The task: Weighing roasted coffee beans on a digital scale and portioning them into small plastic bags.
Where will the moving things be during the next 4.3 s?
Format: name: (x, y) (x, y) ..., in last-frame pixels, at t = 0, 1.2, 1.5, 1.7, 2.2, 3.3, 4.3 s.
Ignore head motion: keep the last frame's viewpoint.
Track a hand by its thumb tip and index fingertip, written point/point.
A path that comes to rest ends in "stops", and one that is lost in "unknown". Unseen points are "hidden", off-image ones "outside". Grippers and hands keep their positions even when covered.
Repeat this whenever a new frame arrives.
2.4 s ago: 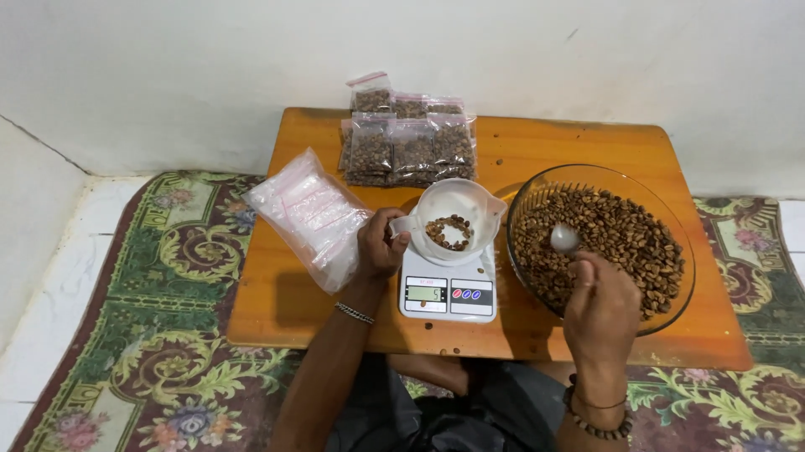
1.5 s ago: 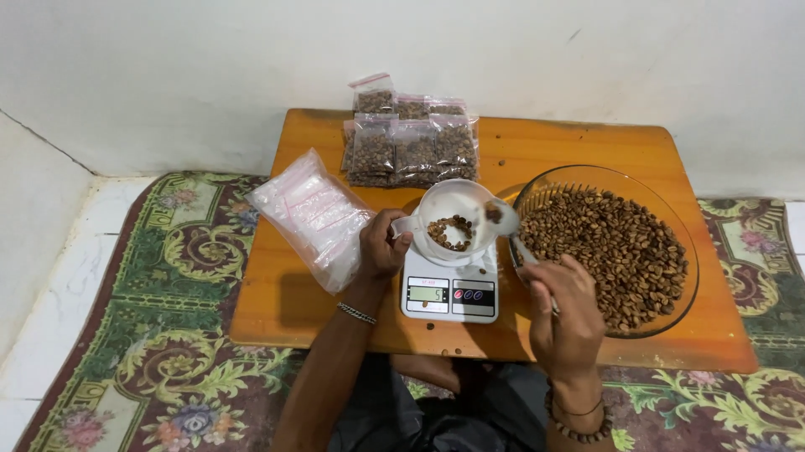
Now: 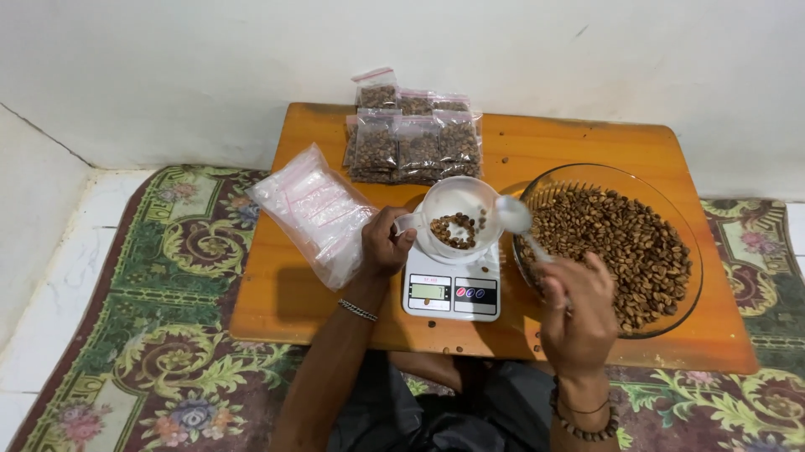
metal spoon: (528, 239) (525, 237) (583, 248) (552, 263) (554, 242) (554, 254) (564, 258)
right hand: (547, 276)/(541, 268) (541, 276)/(533, 266) (592, 267)/(589, 263) (564, 276)/(560, 273) (584, 276)/(570, 270) (584, 270)/(576, 267) (577, 271)/(575, 267)

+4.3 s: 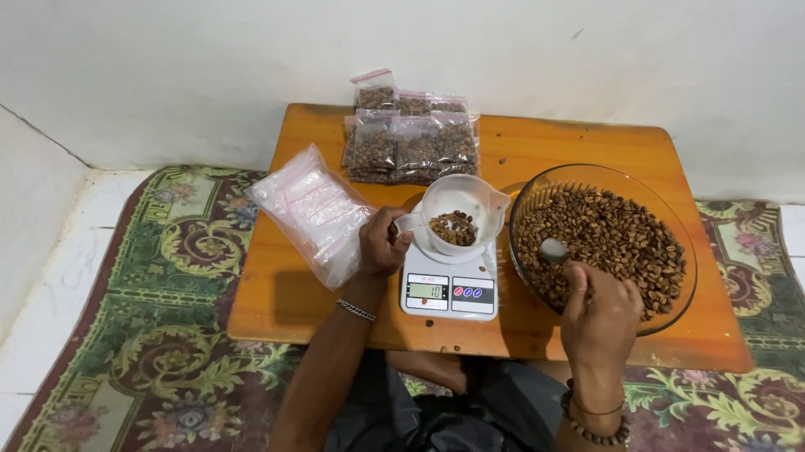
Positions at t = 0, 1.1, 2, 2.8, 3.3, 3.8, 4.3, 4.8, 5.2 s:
metal spoon: (562, 257) (552, 237) (554, 239) (546, 263) (562, 239) (571, 236) (546, 263) (551, 246) (526, 235)
right hand: (575, 271)/(573, 267) (564, 274)/(559, 266) (584, 281)/(572, 274) (565, 276)/(562, 273) (599, 270)/(588, 259) (583, 264)/(578, 258) (578, 279)/(561, 274) (593, 275)/(571, 260) (535, 272)/(531, 264)

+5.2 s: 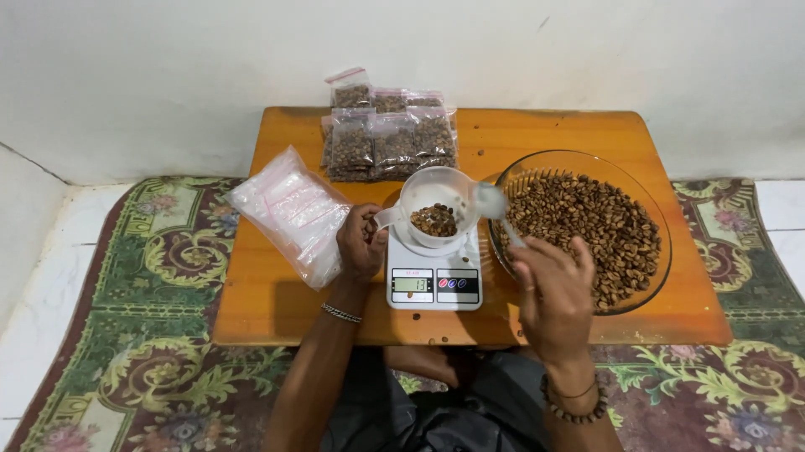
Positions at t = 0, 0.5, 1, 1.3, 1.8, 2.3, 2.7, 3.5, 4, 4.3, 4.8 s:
metal spoon: (504, 223) (535, 246) (540, 227) (494, 222) (537, 231) (540, 222) (494, 219) (545, 225) (491, 218) (539, 216) (537, 231)
right hand: (515, 259)/(511, 252) (546, 255)/(541, 250) (587, 250)/(565, 236) (520, 252)/(506, 242) (546, 246)/(542, 239) (584, 244)/(563, 227) (509, 253)/(501, 241) (587, 240)/(571, 229) (515, 249)/(503, 242) (557, 241)/(549, 230) (579, 246)/(563, 234)

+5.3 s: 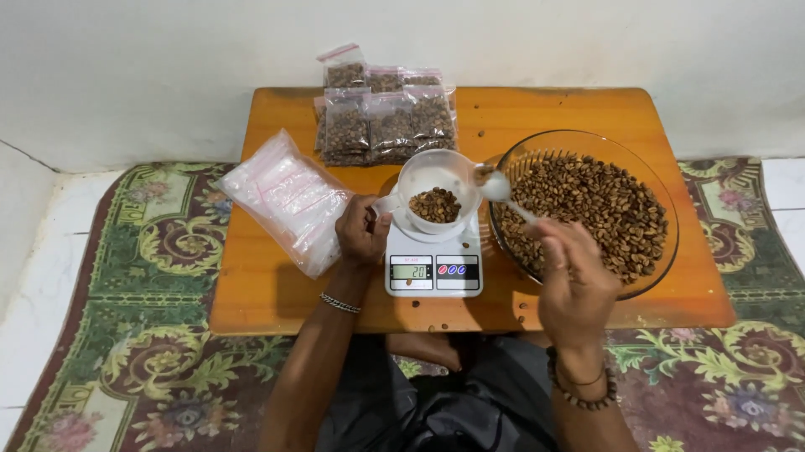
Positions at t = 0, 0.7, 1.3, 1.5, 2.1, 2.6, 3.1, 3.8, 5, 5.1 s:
metal spoon: (513, 206) (561, 219) (546, 208) (507, 205) (535, 228) (552, 207) (523, 203) (542, 238) stops
small clear zip bag: hidden hidden hidden hidden (334, 229) (328, 237) (332, 246) (399, 266) (440, 276) (439, 277)
left hand: (388, 214)/(383, 204) (323, 214)/(324, 194) (347, 255)/(338, 244) (347, 261)/(339, 242) (326, 237)/(328, 236) (312, 232)/(312, 223) (304, 245)/(306, 245) (376, 274)/(374, 271) (452, 286)/(462, 275) (448, 274)/(456, 268)
right hand: (548, 234)/(534, 225) (575, 238)/(568, 230) (600, 236)/(579, 217) (536, 247)/(528, 228) (565, 239)/(553, 226) (594, 241)/(593, 225) (542, 242)/(539, 226) (467, 285)/(462, 256) (451, 282)/(463, 284) (451, 286)/(461, 286)

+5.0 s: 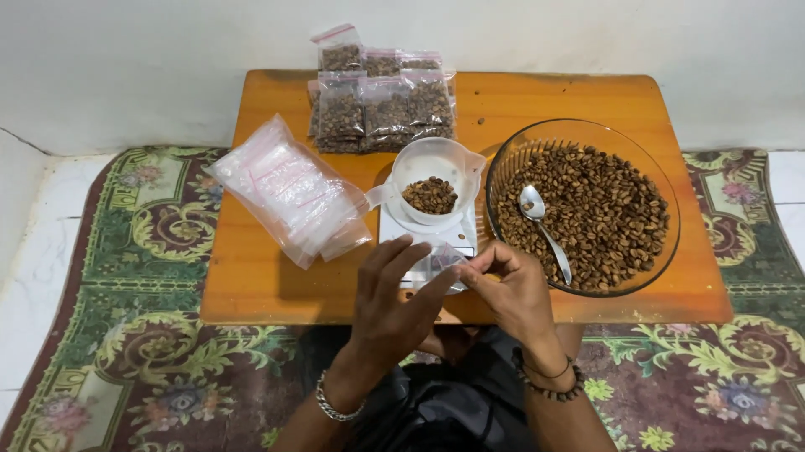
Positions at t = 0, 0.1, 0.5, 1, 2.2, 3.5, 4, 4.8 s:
clear plastic measuring cup: (434, 181) (434, 181) (434, 181) (425, 186) (451, 155) (453, 143) stops
small clear zip bag: (436, 267) (436, 268) (441, 265) (432, 269) (433, 232) (434, 229) (437, 227) (439, 224)
left hand: (448, 278)/(459, 267) (444, 265)/(452, 259) (437, 262)/(436, 266) (418, 267)/(418, 268) (424, 224)/(415, 222) (427, 213)/(422, 211) (424, 210)/(419, 207) (428, 206)/(421, 203)
right hand: (448, 273)/(460, 275) (448, 278)/(458, 277) (463, 259)/(456, 262) (419, 173)/(416, 152) (502, 150)/(482, 111) (511, 158)/(487, 125) (507, 161)/(482, 129) (505, 162)/(481, 131)

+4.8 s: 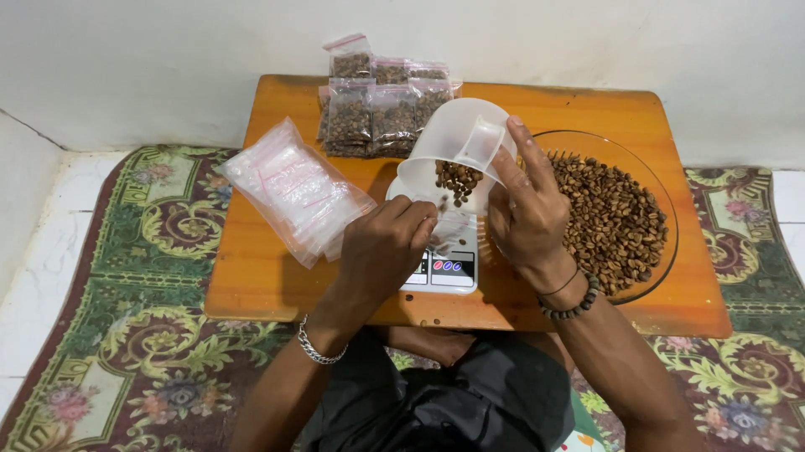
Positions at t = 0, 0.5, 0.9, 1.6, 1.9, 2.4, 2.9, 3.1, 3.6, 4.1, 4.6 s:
clear plastic measuring cup: (458, 153) (455, 154) (454, 157) (492, 125) (447, 164) (448, 180) stops
small clear zip bag: (444, 231) (441, 233) (440, 230) (427, 220) (423, 220) (427, 218) (436, 218) (440, 215) (444, 232) stops
left hand: (434, 213)/(427, 210) (434, 212)/(424, 211) (431, 211)/(423, 208) (413, 212)/(407, 216) (404, 210)/(406, 213) (411, 204)/(408, 208) (421, 200)/(418, 202) (424, 202)/(420, 202) (453, 215)/(453, 211) (449, 232)/(452, 233) (464, 226)/(459, 229)
right hand: (510, 172)/(488, 142) (505, 172)/(482, 146) (505, 178)/(480, 151) (546, 127)/(552, 85) (480, 155)/(474, 129) (467, 159)/(457, 140) (456, 206)/(455, 198) (460, 205)/(455, 202) (471, 218)/(461, 219) (469, 231)/(459, 229) (473, 231)/(468, 225)

